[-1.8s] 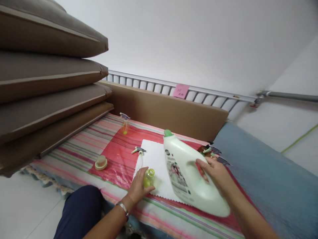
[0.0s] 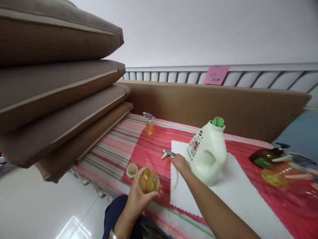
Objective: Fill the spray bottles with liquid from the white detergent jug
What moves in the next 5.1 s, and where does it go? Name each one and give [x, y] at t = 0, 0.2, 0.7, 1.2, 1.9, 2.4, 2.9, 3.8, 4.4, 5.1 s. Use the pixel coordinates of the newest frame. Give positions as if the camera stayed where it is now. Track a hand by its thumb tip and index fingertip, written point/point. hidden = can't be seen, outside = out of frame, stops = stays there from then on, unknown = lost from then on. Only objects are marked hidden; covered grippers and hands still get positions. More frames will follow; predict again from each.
yellow-green spray bottle: [149, 182] [152, 185] [193, 197] [197, 202] [197, 200] [194, 201] [194, 205] [192, 203] [196, 211] [200, 208]
gray and pale green spray head: [169, 154] [170, 150] [266, 174] [234, 179] [218, 185] [205, 186] [203, 190] [199, 187] [201, 186] [201, 182]
left hand: [156, 190]/[146, 168] [159, 195]/[148, 170] [200, 212]/[189, 180] [201, 216]/[194, 185] [203, 219]/[194, 185] [203, 220]/[193, 184] [204, 220]/[195, 186] [204, 221]/[192, 184] [209, 193]/[199, 170] [201, 189]/[201, 188]
right hand: [171, 153]/[172, 154] [173, 152]/[175, 154] [259, 187]/[257, 179] [233, 192]/[234, 190] [213, 192]/[210, 184] [203, 194]/[201, 188] [201, 196]/[199, 188] [198, 193]/[195, 186] [197, 194]/[194, 185] [196, 191]/[197, 187]

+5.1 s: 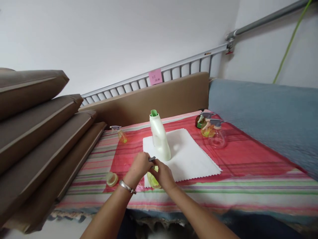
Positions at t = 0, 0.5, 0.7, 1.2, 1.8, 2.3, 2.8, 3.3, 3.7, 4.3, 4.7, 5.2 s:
gray and pale green spray head: [152, 160] [149, 165] [150, 167] [154, 167] [156, 166] [157, 166] [154, 165] [152, 166] stops
left hand: [151, 164]/[152, 164] [146, 171]/[145, 167] [153, 174]/[151, 165] [153, 173]/[151, 164] [156, 172]/[153, 164] [156, 172]/[153, 166] [157, 172]/[154, 162] [160, 173]/[156, 164] [160, 173]/[156, 167] [160, 173]/[155, 165] stops
right hand: [149, 168]/[150, 165] [150, 169]/[148, 165] [151, 169]/[148, 164] [151, 171]/[149, 165] [152, 170]/[153, 166] [155, 159]/[155, 157] [153, 166]/[154, 163] [153, 166]/[151, 164] stops

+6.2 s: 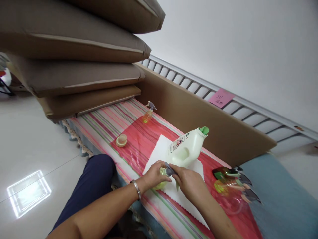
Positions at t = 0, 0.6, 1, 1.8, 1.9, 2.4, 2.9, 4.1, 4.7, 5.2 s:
yellow-green spray bottle: [160, 182] [159, 182] [159, 182] [162, 178] stops
gray and pale green spray head: [169, 170] [169, 170] [169, 170] [171, 167] [171, 167] [175, 168] [171, 170] [175, 167] [175, 169] [174, 163]
left hand: [173, 182]/[170, 168] [173, 181]/[172, 172] [172, 181]/[171, 172] [170, 183]/[169, 166] [170, 184]/[168, 167] [170, 185]/[169, 168] [169, 185]/[169, 169] [168, 187]/[167, 166] stops
right hand: [175, 174]/[168, 165] [174, 173]/[168, 166] [174, 173]/[168, 165] [174, 171]/[169, 163] [176, 169]/[171, 162] [178, 170]/[174, 164] [175, 172]/[172, 165] [177, 167]/[173, 161] [179, 170]/[176, 171] [175, 165]/[177, 171]

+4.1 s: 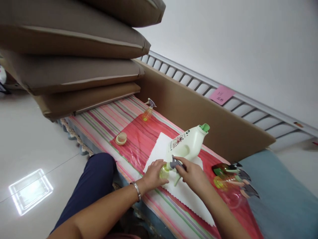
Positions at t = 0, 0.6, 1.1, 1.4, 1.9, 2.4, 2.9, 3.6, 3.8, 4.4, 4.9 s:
gray and pale green spray head: [176, 165] [176, 166] [175, 161] [172, 160] [169, 160] [170, 160] [170, 161] [173, 161] [173, 163] [173, 166] [174, 166]
left hand: [168, 184]/[168, 164] [167, 182]/[169, 165] [167, 183]/[169, 165] [167, 183]/[169, 166] [173, 173]/[170, 167] [174, 172]/[169, 167] [172, 174]/[171, 168] [171, 162]/[176, 161] [174, 160]/[176, 162] stops
right hand: [177, 164]/[174, 159] [180, 168]/[176, 168] [176, 163]/[177, 168] [172, 162]/[173, 167] [172, 163]/[173, 168] [172, 163]/[173, 168] [171, 164]/[173, 169] [172, 165]/[172, 168] [173, 166]/[172, 166] [165, 168]/[168, 162] [165, 168]/[170, 160]

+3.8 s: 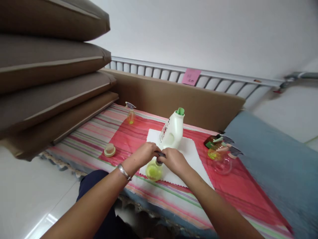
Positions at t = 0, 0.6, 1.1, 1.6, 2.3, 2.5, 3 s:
right hand: [160, 158]/[160, 158] [156, 163]/[158, 156] stops

